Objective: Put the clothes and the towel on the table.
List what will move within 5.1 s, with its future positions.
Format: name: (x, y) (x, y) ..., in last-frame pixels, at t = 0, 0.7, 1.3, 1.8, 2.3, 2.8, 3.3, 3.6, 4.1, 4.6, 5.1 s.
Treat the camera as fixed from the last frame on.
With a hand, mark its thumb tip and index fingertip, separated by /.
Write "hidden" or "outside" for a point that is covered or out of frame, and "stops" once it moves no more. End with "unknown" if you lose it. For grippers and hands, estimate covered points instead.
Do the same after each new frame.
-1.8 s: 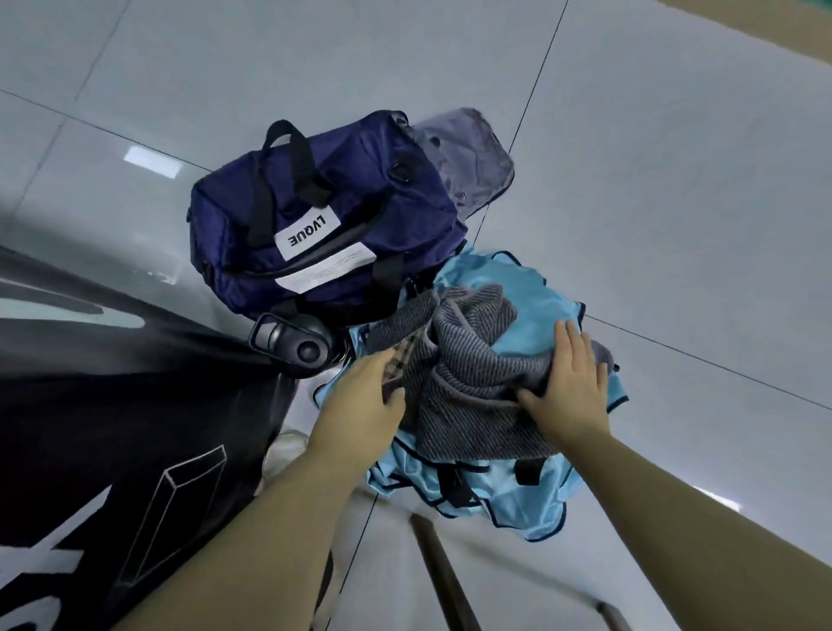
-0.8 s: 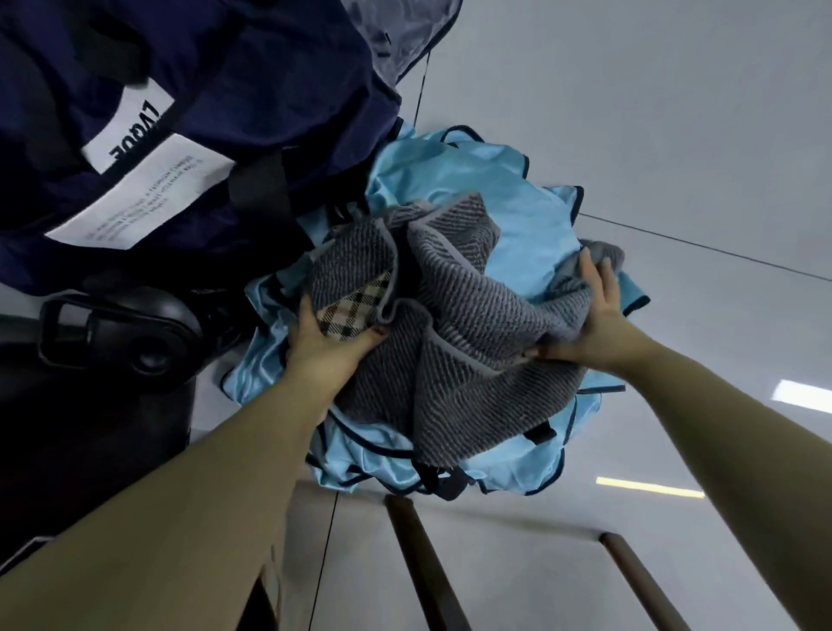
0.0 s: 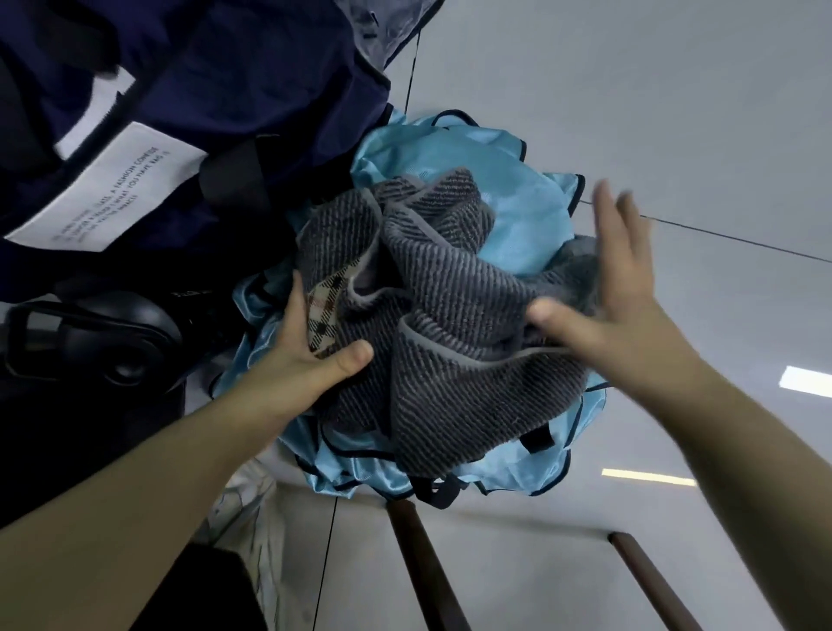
gray striped towel: (442, 319) (462, 324) (448, 319) (463, 321) (520, 280) hidden hidden hidden hidden hidden hidden
bundle of light blue clothes: (449, 358) (437, 364) (433, 377) (427, 416) (411, 477) hidden hidden hidden hidden hidden hidden
left hand: (371, 355)/(309, 259) (424, 377)/(348, 257) (388, 364)/(327, 263) (391, 363)/(343, 237) (362, 396)/outside unknown
right hand: (514, 319)/(597, 166) (472, 359)/(558, 233) (477, 341)/(524, 235) (495, 354)/(523, 270) (653, 441)/(627, 284) unknown

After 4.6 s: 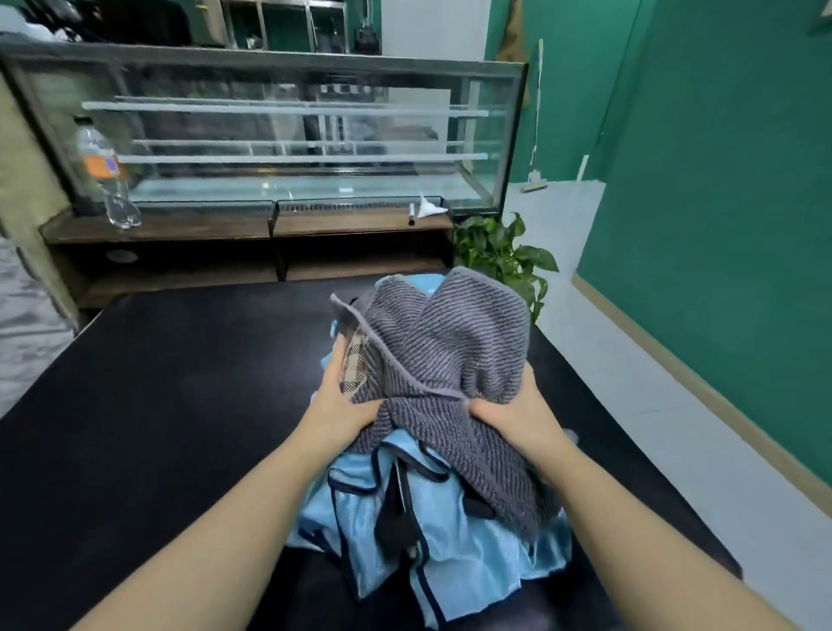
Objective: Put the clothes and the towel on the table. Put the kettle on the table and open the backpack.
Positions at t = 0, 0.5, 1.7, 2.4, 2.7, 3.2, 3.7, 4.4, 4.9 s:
gray striped towel: (442, 377) (438, 401) (468, 303) (402, 272) stops
bundle of light blue clothes: (416, 507) (406, 510) (428, 380) (397, 372) stops
left hand: (402, 399)/(349, 326) (385, 552)/(382, 420) (449, 364)/(432, 325) (695, 546)/(707, 511) outside outside outside outside outside
right hand: (458, 404)/(497, 349) (458, 568)/(463, 440) (479, 386)/(484, 350) (679, 553)/(705, 494) outside outside outside outside outside

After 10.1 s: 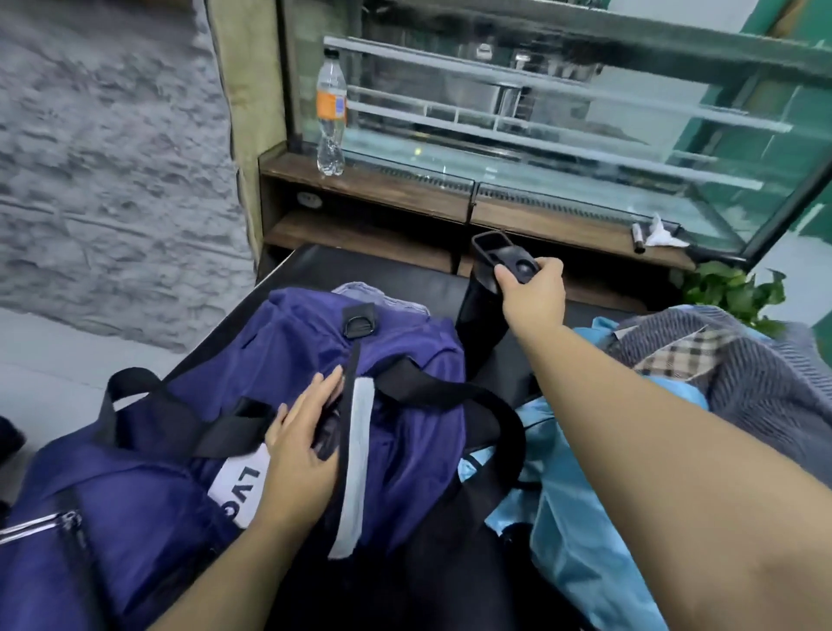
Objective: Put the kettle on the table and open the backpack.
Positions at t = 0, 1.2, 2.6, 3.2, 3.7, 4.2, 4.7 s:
purple duffel bag: (266, 449) (252, 519) (297, 522) (281, 544) (288, 549) (205, 593) (191, 551)
left hand: (359, 423)/(350, 368) (291, 420)/(260, 353) (347, 512)/(313, 497) (322, 523)/(368, 497) (327, 517)/(326, 510) (99, 351)/(118, 331) outside/(20, 396)
right hand: (504, 263)/(530, 264) (382, 418)/(430, 350) (471, 477)/(448, 402) (476, 477)/(440, 388) (480, 484)/(448, 395) (440, 455)/(395, 328) (425, 444)/(407, 401)

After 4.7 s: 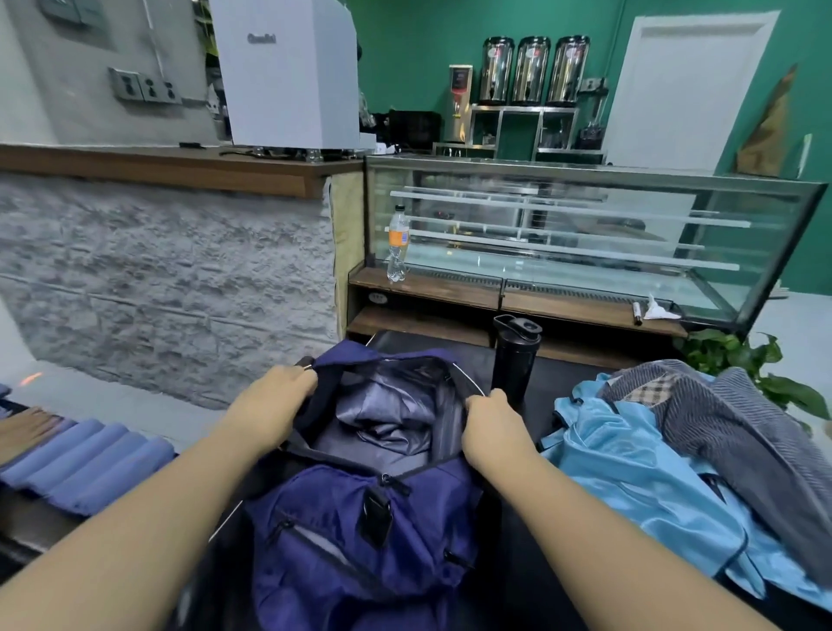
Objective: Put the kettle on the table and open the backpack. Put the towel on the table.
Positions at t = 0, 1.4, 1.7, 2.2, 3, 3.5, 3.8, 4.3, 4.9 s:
gray striped towel: (734, 436) (734, 436) (734, 436) (734, 436) (734, 436) (769, 439) (824, 420) (744, 391) (625, 441)
purple duffel bag: (370, 475) (369, 492) (366, 504) (386, 490) stops
left hand: (282, 408)/(302, 399) (386, 532)/(375, 558) (367, 561)/(338, 590) (411, 509)/(415, 496) (505, 509)/(498, 476) (519, 492)/(518, 462) (538, 475)/(536, 436) (648, 384)/(611, 299) (537, 350)/(582, 277)
right hand: (479, 419)/(468, 404) (399, 523)/(398, 493) (395, 575)/(402, 538) (449, 566)/(444, 511) (703, 455)/(705, 435) (711, 437)/(722, 430) (787, 372)/(804, 348) (782, 238)/(791, 206) (662, 328)/(679, 292)

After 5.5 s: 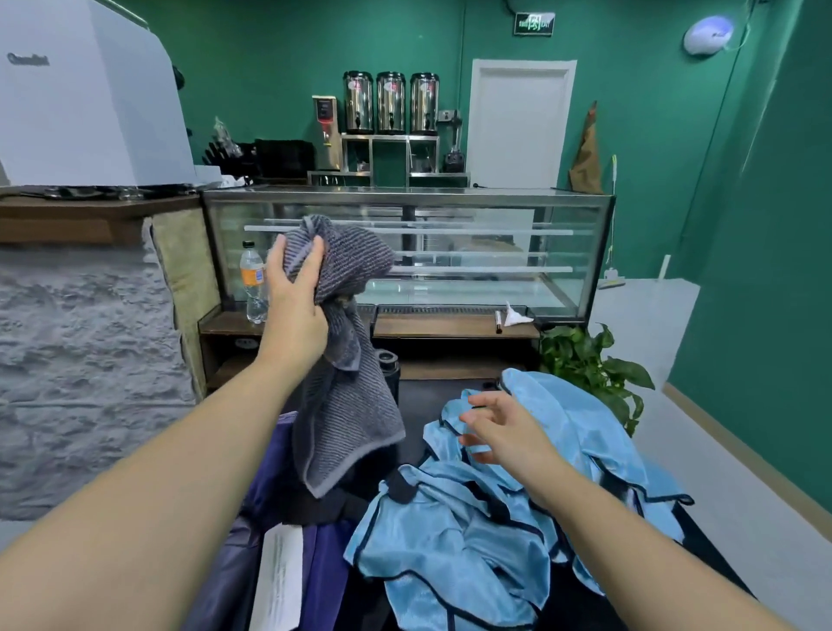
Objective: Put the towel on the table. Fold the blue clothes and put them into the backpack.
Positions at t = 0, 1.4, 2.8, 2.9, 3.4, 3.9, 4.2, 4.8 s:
gray striped towel: (341, 345) outside stops
light blue garment with black trim: (455, 540) outside outside outside outside outside outside outside
left hand: (301, 304)/(313, 235) outside (420, 583)/(408, 618) (425, 565)/(433, 585) (410, 590)/(440, 498) (433, 626)/(435, 575) outside (384, 583)/(387, 584)
right hand: (465, 413)/(465, 403) outside (542, 606)/(544, 566) (504, 610)/(527, 529) (423, 602)/(442, 627) (467, 537)/(442, 516) (433, 585)/(432, 511) (465, 557)/(444, 562)

